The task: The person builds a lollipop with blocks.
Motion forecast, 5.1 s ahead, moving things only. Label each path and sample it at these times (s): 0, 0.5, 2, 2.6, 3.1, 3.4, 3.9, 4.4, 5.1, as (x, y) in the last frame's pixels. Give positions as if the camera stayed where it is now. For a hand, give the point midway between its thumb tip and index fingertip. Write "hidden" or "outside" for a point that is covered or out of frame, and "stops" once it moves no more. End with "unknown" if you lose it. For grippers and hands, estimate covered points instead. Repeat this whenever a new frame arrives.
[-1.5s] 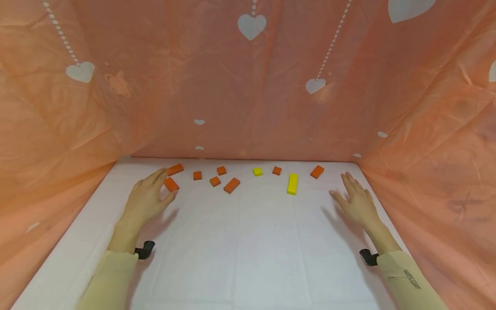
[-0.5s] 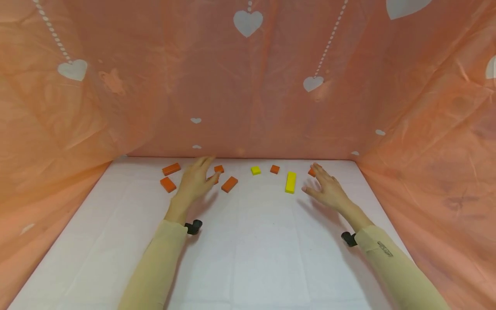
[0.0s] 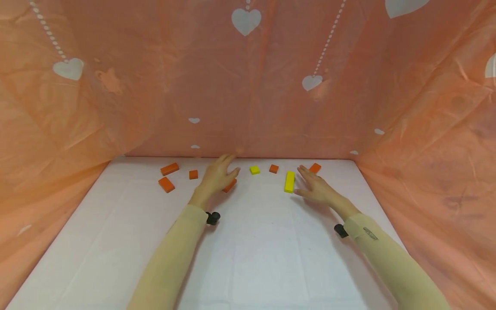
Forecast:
long yellow block: (289, 182) (289, 181) (286, 187) (280, 191) (265, 206) (256, 215) (248, 229) stops
small yellow square block: (255, 170) (255, 170) (256, 170) (255, 171) (250, 180) (246, 187) (241, 193) (242, 199) (247, 206)
left hand: (235, 162) (247, 163) (251, 171) (250, 171) (245, 182) (241, 189) (236, 195) (236, 200) (242, 208)
right hand: (294, 179) (287, 180) (283, 188) (277, 192) (262, 209) (252, 219) (243, 233) stops

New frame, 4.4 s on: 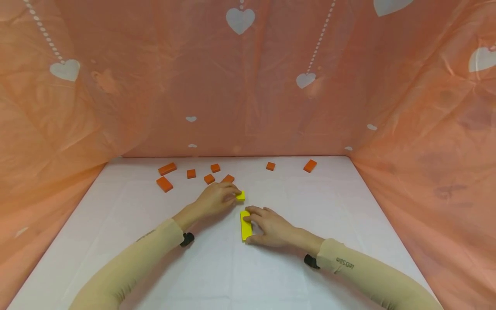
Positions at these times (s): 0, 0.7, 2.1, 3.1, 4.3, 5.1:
small yellow square block: (240, 196) (245, 204) stops
left hand: (235, 198) (240, 206) (242, 208) (215, 186) (161, 182) (160, 187)

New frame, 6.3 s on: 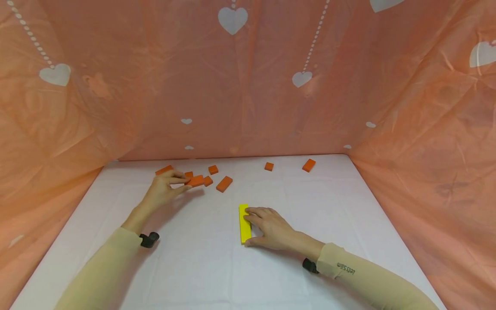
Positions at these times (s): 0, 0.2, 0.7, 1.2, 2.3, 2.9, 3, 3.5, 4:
orange rectangular block: (195, 181) (205, 183) (230, 188) (240, 194) (243, 200) stops
left hand: (185, 186) (196, 187) (221, 191) (234, 196) (237, 202) stops

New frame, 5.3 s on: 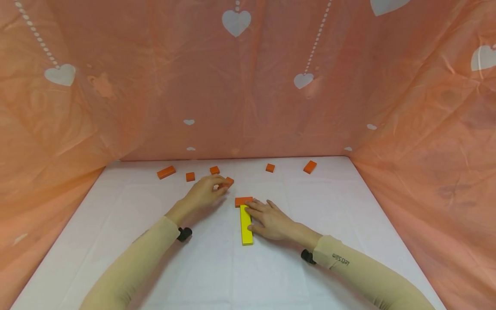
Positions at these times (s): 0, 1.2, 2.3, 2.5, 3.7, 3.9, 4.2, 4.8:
small orange square block: hidden (210, 181) (227, 178) (233, 182) (239, 193) stops
left hand: (226, 188) (205, 183) (223, 181) (229, 186) (235, 194) stops

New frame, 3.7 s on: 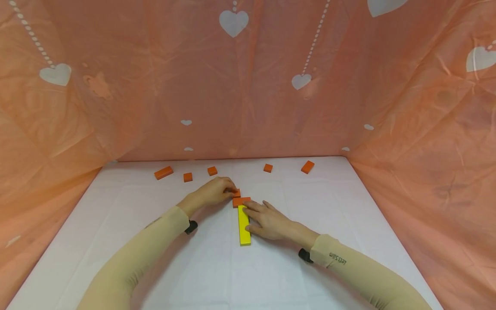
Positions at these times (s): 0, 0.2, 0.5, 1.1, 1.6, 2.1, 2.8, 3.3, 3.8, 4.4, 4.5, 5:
small orange square block: (188, 177) (188, 177) (188, 177) (188, 177) (188, 177) (188, 177) (188, 177) (188, 177) (188, 177) (200, 173) (206, 173) (226, 177)
left hand: (233, 195) (233, 194) (233, 194) (234, 196) (234, 196) (228, 185) (190, 173) (184, 177) (184, 177) (197, 174) (201, 174) (223, 178)

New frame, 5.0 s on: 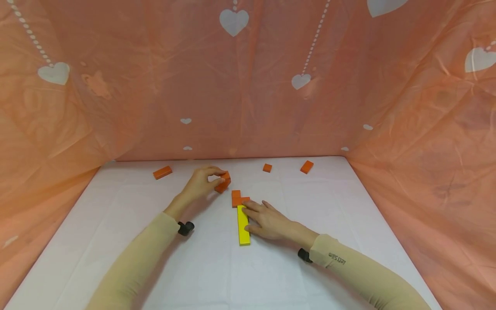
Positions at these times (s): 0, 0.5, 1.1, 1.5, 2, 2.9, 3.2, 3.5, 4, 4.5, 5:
small orange square block: (226, 177) (239, 184) (244, 191) stops
left hand: (222, 178) (236, 186) (242, 192) (243, 194) (242, 192) (240, 192) (242, 193) (242, 193) (241, 190) (225, 181) (221, 186)

